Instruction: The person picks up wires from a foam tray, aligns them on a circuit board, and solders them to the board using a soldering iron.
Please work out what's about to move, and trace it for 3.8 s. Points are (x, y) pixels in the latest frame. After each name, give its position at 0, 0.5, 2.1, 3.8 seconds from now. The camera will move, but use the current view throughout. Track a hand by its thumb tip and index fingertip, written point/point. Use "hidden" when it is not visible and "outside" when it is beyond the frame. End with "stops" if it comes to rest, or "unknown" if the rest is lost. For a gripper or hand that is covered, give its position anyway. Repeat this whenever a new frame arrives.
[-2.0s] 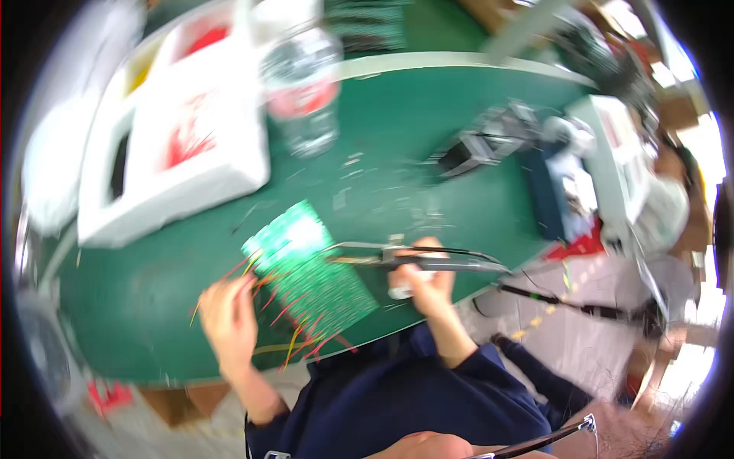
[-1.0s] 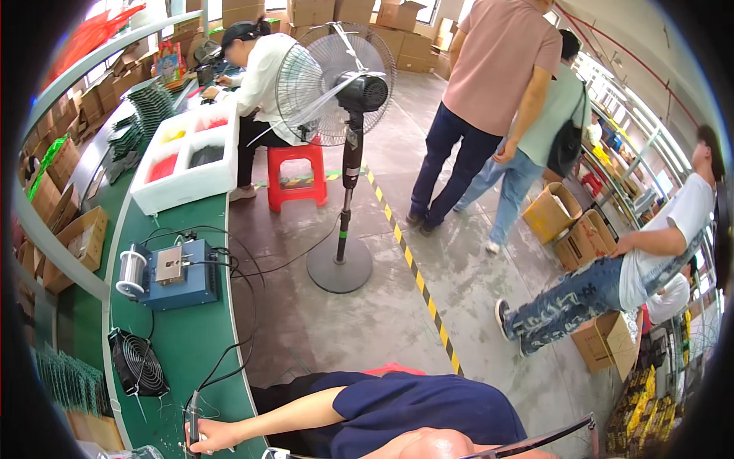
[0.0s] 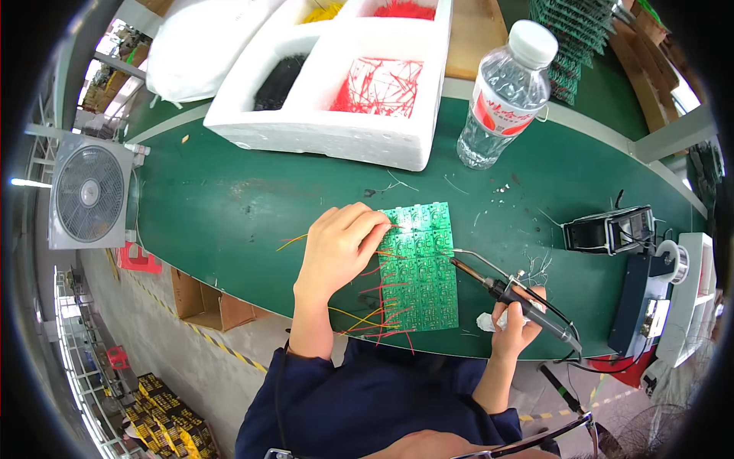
soldering iron with solder feed tube: (518, 302) (500, 299) (497, 289) (498, 282)
crumpled white tissue: (487, 322) (478, 319) (472, 313) (473, 310)
short red wire: (398, 226) (406, 246) stops
left hand: (385, 224)/(381, 223) (392, 247)/(392, 246) stops
right hand: (512, 301)/(517, 291) (485, 298)/(496, 289) (483, 289)/(492, 280) (489, 282)/(492, 272)

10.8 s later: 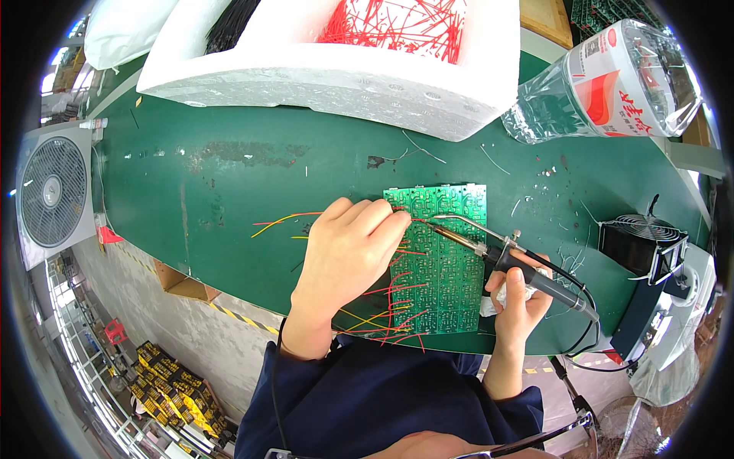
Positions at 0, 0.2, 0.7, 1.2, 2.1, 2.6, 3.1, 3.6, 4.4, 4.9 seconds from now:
soldering iron with solder feed tube: (522, 270) (522, 269) (524, 274) (532, 274) (542, 276) (569, 285) (564, 284) (563, 282) stops
crumpled white tissue: (491, 304) (491, 303) (492, 307) (493, 305) (496, 305) (523, 312) (520, 311) stops
left hand: (400, 224)/(401, 223) (400, 222)/(403, 220) (401, 227)/(403, 225) (398, 223)/(397, 219) (388, 207)/(379, 204) (390, 206)/(389, 206) (394, 210)/(390, 211) (393, 215)/(389, 215) (410, 213)/(410, 218) (407, 213)/(407, 215)
right hand: (511, 270)/(515, 253) (510, 268)/(515, 252) (512, 275)/(516, 260) (529, 274)/(529, 260) (538, 271)/(536, 256) (574, 284)/(569, 266) (569, 282)/(563, 264) stops

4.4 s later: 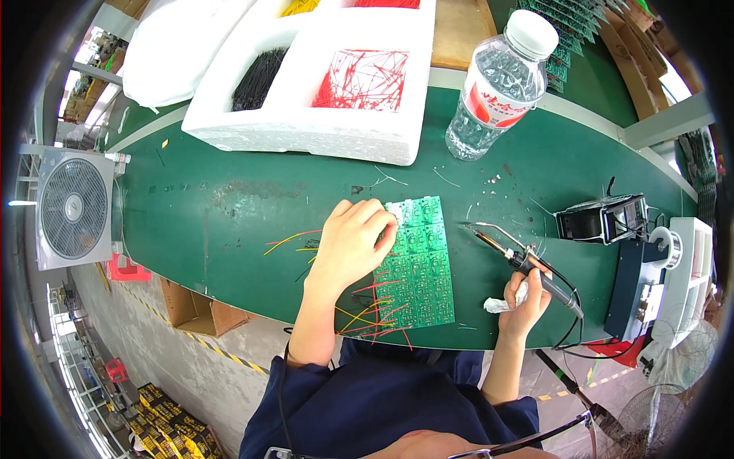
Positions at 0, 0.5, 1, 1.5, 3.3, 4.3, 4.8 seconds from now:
left hand: (389, 227)/(389, 229) (387, 228)/(386, 228) (386, 227)/(385, 227) (386, 226)/(386, 226) (348, 77)/(348, 69) (361, 75)/(363, 73) (327, 64)/(327, 62)

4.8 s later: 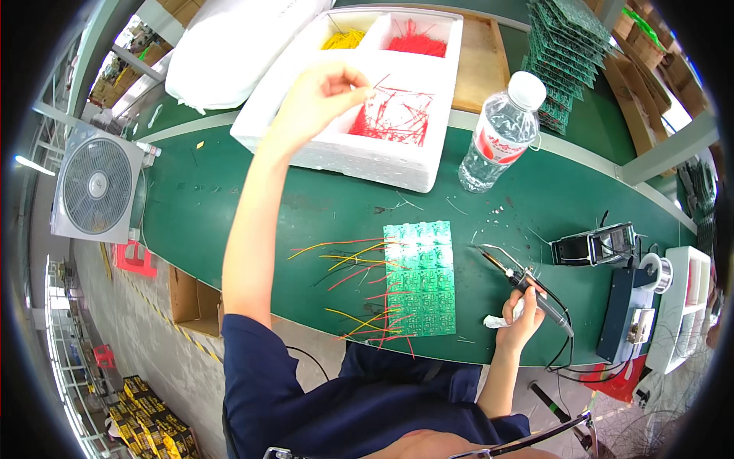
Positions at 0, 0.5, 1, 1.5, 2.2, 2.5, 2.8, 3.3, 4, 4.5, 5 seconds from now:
soldering iron with solder feed tube: (530, 290) (531, 290) (533, 292) (525, 297) (504, 283) (510, 286) (514, 290) (509, 341) (500, 358) (505, 351) (511, 345)
crumpled white tissue: (495, 321) (497, 321) (496, 323) (491, 327) (476, 313) (480, 314) (483, 317) (481, 360) (477, 369) (484, 368) (485, 366)
short red wire: (380, 81) (364, 207) (383, 235) (405, 243) (402, 241) (385, 228) (400, 253) (397, 321) (420, 336) (381, 296) (384, 103)
left hand: (367, 97)/(366, 95) (360, 220)/(367, 194) (371, 229)/(377, 230) (394, 245)/(394, 240) (390, 238)/(390, 238) (373, 230)/(373, 226) (388, 255)/(389, 251) (386, 323)/(386, 319) (405, 340)/(411, 336) (370, 299)/(370, 295) (375, 102)/(368, 98)
right hand: (535, 288)/(529, 277) (535, 289)/(533, 278) (536, 291)/(530, 279) (530, 295)/(529, 281) (503, 284)/(504, 277) (510, 285)/(510, 278) (518, 290)/(515, 278) (507, 343)/(506, 336) (492, 360)/(496, 354) (501, 355)/(504, 345) (502, 347)/(505, 340)

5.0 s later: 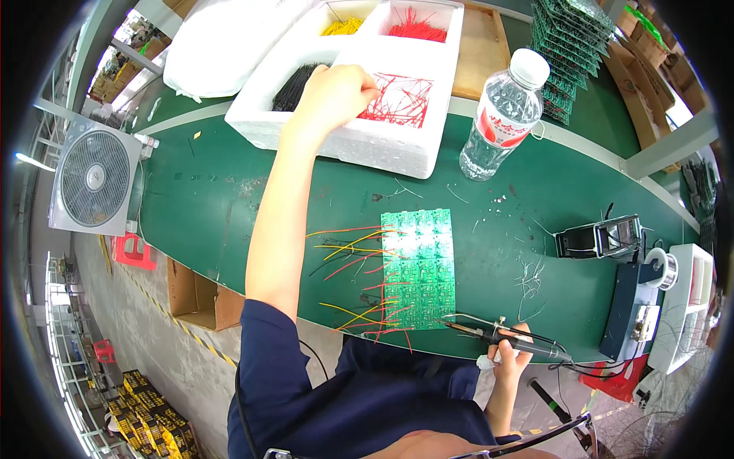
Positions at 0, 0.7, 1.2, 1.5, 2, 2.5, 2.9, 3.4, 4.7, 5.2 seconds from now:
soldering iron with solder feed tube: (512, 340) (518, 339) (516, 340) (515, 339) (518, 337) (517, 334) (516, 333) (519, 337) (495, 349) (494, 347)
short black wire: hidden hidden hidden hidden hidden (288, 261) (294, 253) (288, 257) (404, 330) (411, 329)
left hand: (372, 87)/(366, 84) (298, 94)/(289, 91) (297, 93)/(291, 88) (292, 84)/(289, 82) (239, 213)/(243, 214) (283, 281)/(281, 282) (291, 264)/(283, 257) (284, 261)/(281, 260) (391, 331)/(392, 324) (397, 332)/(400, 326)
right hand: (503, 342)/(506, 335) (507, 342)/(507, 331) (508, 342)/(509, 332) (509, 342)/(510, 333) (514, 338)/(514, 330) (521, 337)/(518, 328) (523, 336)/(520, 327) (524, 338)/(521, 330) (487, 353)/(494, 345) (487, 350)/(489, 340)

